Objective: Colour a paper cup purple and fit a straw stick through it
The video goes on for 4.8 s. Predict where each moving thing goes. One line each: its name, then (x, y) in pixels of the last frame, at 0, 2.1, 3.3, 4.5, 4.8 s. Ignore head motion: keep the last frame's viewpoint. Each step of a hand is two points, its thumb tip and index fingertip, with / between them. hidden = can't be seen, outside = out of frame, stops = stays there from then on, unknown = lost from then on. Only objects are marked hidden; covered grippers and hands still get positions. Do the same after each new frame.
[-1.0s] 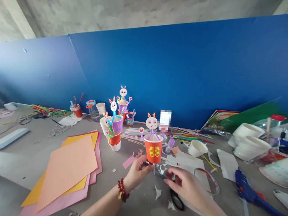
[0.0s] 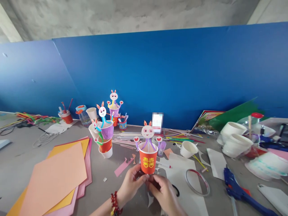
red paper cup rabbit puppet: (148, 157) hidden (134, 121) stops
black-handled scissors: (174, 189) (174, 189) (174, 189) (163, 192) (176, 192)
right hand: (147, 181)/(148, 187) (149, 181)/(149, 186) (149, 181)/(149, 185) (167, 200)/(165, 190) (178, 197)/(176, 189)

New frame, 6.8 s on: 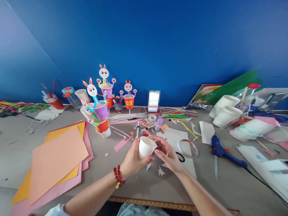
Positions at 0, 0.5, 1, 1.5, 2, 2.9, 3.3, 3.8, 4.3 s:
white paper cup: (147, 148) (150, 149) (152, 151) (155, 153) (149, 151) (143, 146) (141, 145) (142, 145) (143, 147)
left hand: (154, 158)/(147, 141) (149, 160)/(148, 139) (148, 150)/(148, 139) (149, 148)/(153, 145) (152, 153)/(149, 142) (147, 150)/(144, 137) (141, 143)/(143, 136) (141, 142)/(144, 137) (143, 145)/(145, 140)
right hand: (155, 150)/(150, 139) (153, 159)/(155, 134) (160, 146)/(154, 135) (158, 141)/(151, 140) (157, 144)/(151, 138) (152, 151)/(149, 142) (149, 152)/(147, 143) (150, 151)/(147, 144) (151, 150)/(149, 146)

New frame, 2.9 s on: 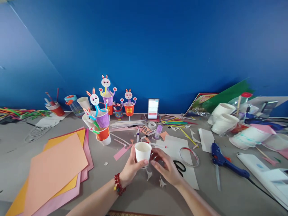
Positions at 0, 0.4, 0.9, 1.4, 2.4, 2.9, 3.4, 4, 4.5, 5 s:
white paper cup: (143, 154) (141, 154) (142, 153) (143, 156) (135, 174) (141, 180) (142, 183) (142, 172) (145, 180) (149, 189)
purple marker with white barrel: (138, 137) (138, 137) (138, 137) (138, 137) (138, 137) (138, 137) (138, 137) (138, 137) (137, 147) (149, 156)
marker cap: (138, 130) (138, 130) (138, 130) (138, 130) (138, 130) (138, 130) (138, 130) (138, 131) (137, 132) (137, 141)
left hand: (147, 159)/(144, 146) (141, 152)/(143, 144) (141, 150)/(144, 145) (143, 153)/(145, 148) (124, 164)/(149, 181) (128, 180)/(153, 185) (132, 176)/(157, 185) (133, 165)/(152, 171) (137, 173)/(155, 182) (151, 215)/(154, 174)
right hand: (152, 160)/(149, 150) (149, 161)/(147, 152) (150, 160)/(147, 152) (151, 159)/(149, 155) (117, 118)/(114, 112) (128, 133)/(125, 136) (179, 155)/(175, 157) (135, 139)/(137, 131) (138, 138)/(139, 136) (146, 145)/(147, 149)

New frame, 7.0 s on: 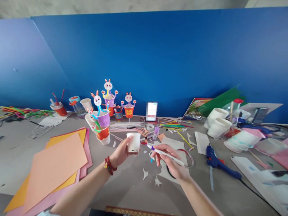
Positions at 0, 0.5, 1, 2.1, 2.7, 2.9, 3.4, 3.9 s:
white paper cup: (133, 143) (140, 153) stops
purple marker with white barrel: (166, 155) (156, 156) (155, 150) (156, 146) (153, 156) (153, 153) (156, 148) (153, 155)
left hand: (133, 136)/(139, 138) (138, 144)/(146, 150) (139, 145)/(147, 152) (139, 147)/(147, 154) (138, 145)/(145, 153) stops
right hand: (161, 154)/(155, 149) (152, 160)/(152, 163) (153, 156)/(151, 157) (154, 154)/(152, 153) (150, 160)/(148, 161) (150, 159)/(148, 160) (153, 156)/(150, 155) (150, 160)/(147, 159)

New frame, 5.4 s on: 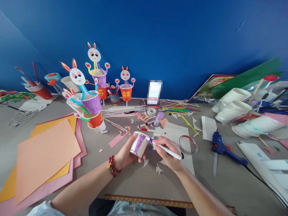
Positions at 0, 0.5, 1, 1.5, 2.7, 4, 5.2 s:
purple marker with white barrel: (165, 148) (166, 150) (166, 152) (162, 157) (165, 153) (164, 158) (164, 156)
right hand: (156, 148)/(153, 147) (158, 147)/(154, 145) (158, 148)/(155, 147) (153, 156)/(150, 157) (156, 151)/(153, 150) stops

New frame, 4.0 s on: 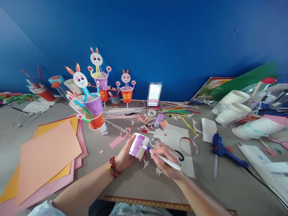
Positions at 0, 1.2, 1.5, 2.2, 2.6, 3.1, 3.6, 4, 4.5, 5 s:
purple marker with white barrel: (163, 158) (163, 156) (163, 154) (164, 157) (160, 164) (163, 160) (165, 157) (161, 159) stops
right hand: (155, 154)/(152, 153) (155, 153)/(153, 152) (155, 153)/(152, 151) (155, 154)/(153, 153) (153, 158)/(151, 158) (154, 158)/(151, 158) (156, 153)/(155, 155) (152, 157)/(151, 159) (152, 159)/(151, 161) (153, 156)/(153, 158)

